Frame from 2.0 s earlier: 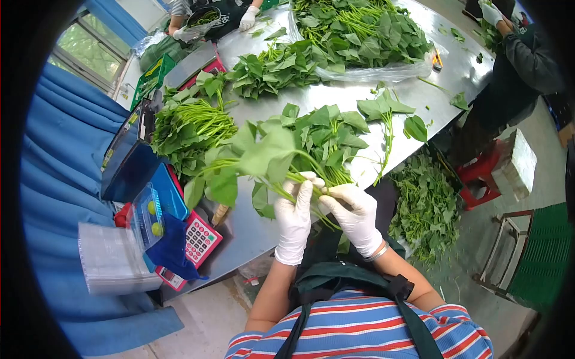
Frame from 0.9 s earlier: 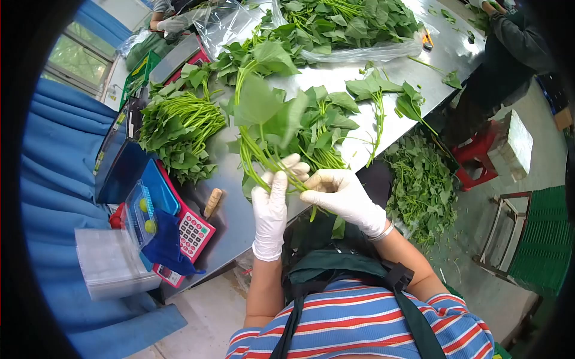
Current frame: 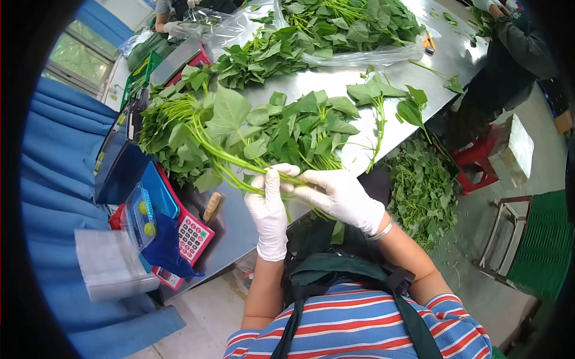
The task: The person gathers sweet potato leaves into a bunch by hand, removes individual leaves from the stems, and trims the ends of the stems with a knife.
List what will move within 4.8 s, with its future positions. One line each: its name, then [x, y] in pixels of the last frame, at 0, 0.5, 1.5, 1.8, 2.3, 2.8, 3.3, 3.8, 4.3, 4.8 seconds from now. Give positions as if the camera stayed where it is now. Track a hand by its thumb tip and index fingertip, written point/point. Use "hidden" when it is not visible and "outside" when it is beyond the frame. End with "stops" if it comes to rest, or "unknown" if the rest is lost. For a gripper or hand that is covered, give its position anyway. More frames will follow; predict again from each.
bunch of sweet potato leaves: [232, 151] [242, 151] [203, 174] [195, 160] [279, 159] [266, 161] [282, 142] [303, 132] [295, 139] [308, 130]
long leafy sweet potato stem: [378, 108] [378, 108] [378, 108] [378, 108] [378, 108] [388, 120] [286, 116] [332, 104] [338, 112] [332, 100]
left hand: [268, 170]/[285, 166] [260, 174]/[276, 166] [248, 186]/[265, 189] [230, 175]/[246, 186] [241, 169]/[245, 179] [307, 167]/[321, 164] [341, 170]/[343, 159] [341, 180]/[339, 164] [315, 165]/[323, 164] [331, 172]/[342, 164]
right hand: [299, 196]/[301, 184] [299, 201]/[301, 197] [309, 190]/[308, 205] [289, 228]/[291, 227] [396, 155]/[410, 152] [396, 167]/[398, 172] [350, 190]/[351, 191] [351, 170]/[356, 140] [334, 180]/[341, 175] [370, 151]/[372, 134]

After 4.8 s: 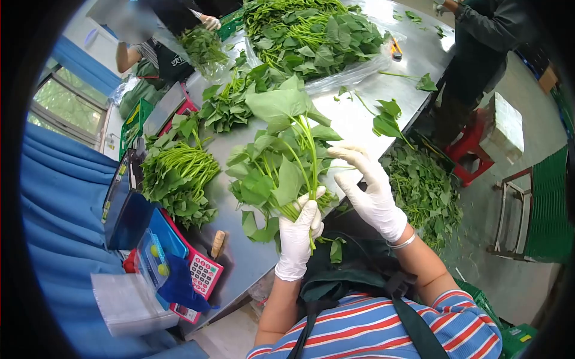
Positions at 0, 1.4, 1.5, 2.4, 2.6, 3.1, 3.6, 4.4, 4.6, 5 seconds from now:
bunch of sweet potato leaves: [283, 166] [281, 172] [276, 174] [244, 189] [250, 194] [247, 188] [250, 175] [198, 228] [198, 216] [204, 219]
long leafy sweet potato stem: [301, 135] [301, 138] [289, 144] hidden hidden hidden hidden hidden hidden hidden
left hand: [309, 200]/[319, 190] [304, 203]/[316, 201] [303, 202]/[314, 201] [277, 205]/[287, 191] [270, 209]/[284, 191] [292, 211]/[302, 195] [301, 216]/[309, 197] [209, 231]/[216, 226] [213, 231]/[223, 233] [228, 207]/[232, 203]
right hand: [336, 176]/[336, 160] [320, 190]/[319, 182] [322, 198]/[321, 190] [306, 222]/[305, 219] [305, 219]/[306, 215] [302, 223]/[294, 207] [307, 222]/[304, 221] [263, 221]/[267, 214] [255, 212]/[262, 201] [258, 206]/[255, 200]

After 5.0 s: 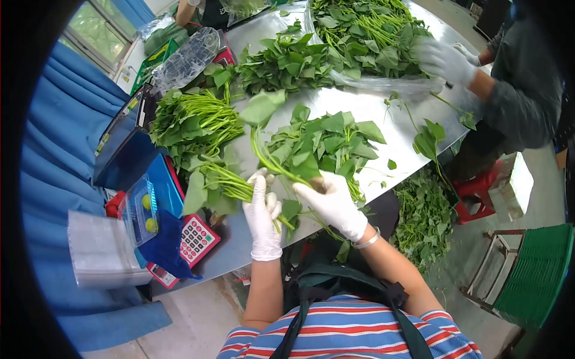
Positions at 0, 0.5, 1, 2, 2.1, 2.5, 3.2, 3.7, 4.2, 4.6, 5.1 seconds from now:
bunch of sweet potato leaves: [225, 184] [219, 167] [238, 172] [257, 167] [237, 169] [256, 172] [240, 167] [243, 172] [244, 166] [229, 176] [223, 182]
loose pile of sweet potato leaves: [328, 148] [328, 148] [328, 148] [328, 148] [328, 148] [328, 148] [328, 148] [328, 148] [342, 145] [332, 156] [333, 162]
left hand: [259, 178]/[262, 175] [278, 181]/[278, 174] [271, 180]/[276, 176] [291, 186]/[295, 182] [292, 187]/[298, 184] [297, 196]/[313, 184] [250, 207]/[264, 222] [258, 210]/[274, 224] [260, 200]/[277, 209] [241, 197]/[257, 203] [236, 203]/[250, 206]
right hand: [297, 188]/[293, 180] [306, 198]/[302, 194] [345, 177]/[335, 184] [334, 196]/[325, 208] [322, 216]/[320, 222] [340, 202]/[334, 218] [341, 193]/[351, 192] [403, 170]/[414, 158] [346, 171]/[354, 153] [357, 194]/[359, 165] [334, 214]/[336, 205]

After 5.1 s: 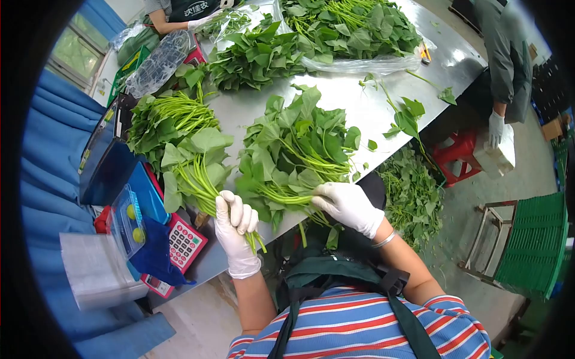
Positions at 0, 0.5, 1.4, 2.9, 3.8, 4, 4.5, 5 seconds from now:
bunch of sweet potato leaves: [199, 180] [218, 186] [193, 182] [227, 179] [264, 164] [265, 173] [278, 178] [201, 177]
left hand: [215, 199]/[229, 201] [257, 188]/[257, 183] [208, 186]/[211, 166] [257, 190]/[259, 186] [311, 212]/[307, 194] [319, 219]/[311, 202] [332, 229]/[322, 195] [231, 194]/[241, 196]
right hand: [317, 200]/[318, 191] [316, 175]/[298, 180] [392, 150]/[375, 151] [326, 197]/[316, 198] [332, 203]/[325, 197] [347, 208]/[338, 200] [326, 214]/[321, 221] [334, 184]/[333, 179]

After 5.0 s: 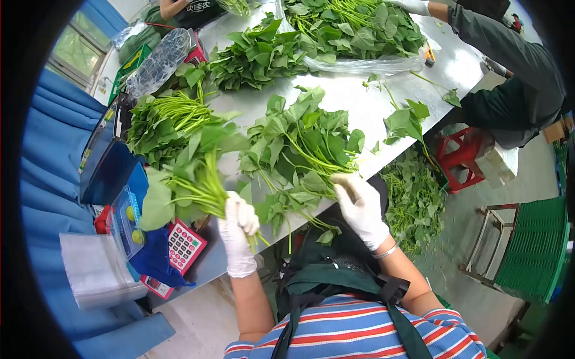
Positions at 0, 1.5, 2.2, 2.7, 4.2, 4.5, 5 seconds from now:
bunch of sweet potato leaves: [199, 181] [259, 152] [251, 158] [209, 176] [223, 179] [221, 181] [219, 180]
left hand: [229, 199]/[240, 200] [298, 172]/[298, 153] [277, 176]/[282, 164] [215, 178]/[221, 167] [253, 189]/[260, 186] [251, 192]/[258, 190] [244, 194]/[252, 191]
right hand: [336, 189]/[334, 184] [310, 178]/[312, 166] [308, 197]/[297, 187] [343, 224]/[337, 217] [335, 173]/[333, 165] [348, 171]/[344, 164] [346, 151]/[350, 144]

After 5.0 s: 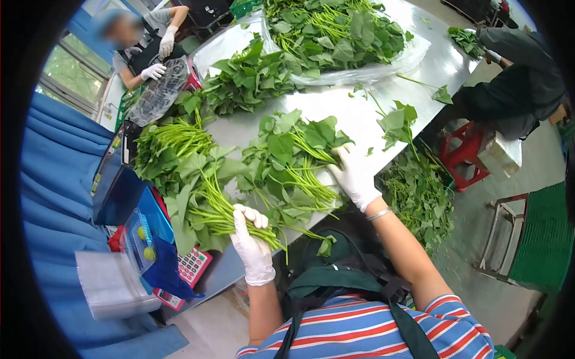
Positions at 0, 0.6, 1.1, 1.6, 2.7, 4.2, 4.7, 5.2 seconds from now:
bunch of sweet potato leaves: [211, 202] [221, 197] [232, 192] [226, 194] [222, 196] [252, 192] [261, 194] [214, 207]
left hand: [234, 213]/[241, 210] [246, 204]/[248, 199] [260, 204]/[253, 195] [271, 218]/[263, 210] [250, 213]/[258, 210] [286, 213]/[287, 199] [294, 219]/[283, 201] [231, 217]/[233, 202]
right hand: [330, 165]/[334, 158] [312, 187]/[311, 179] [295, 209]/[291, 198] [291, 219]/[284, 198] [338, 191]/[325, 203] [302, 216]/[295, 208] [296, 220]/[294, 208] [356, 158]/[366, 147]

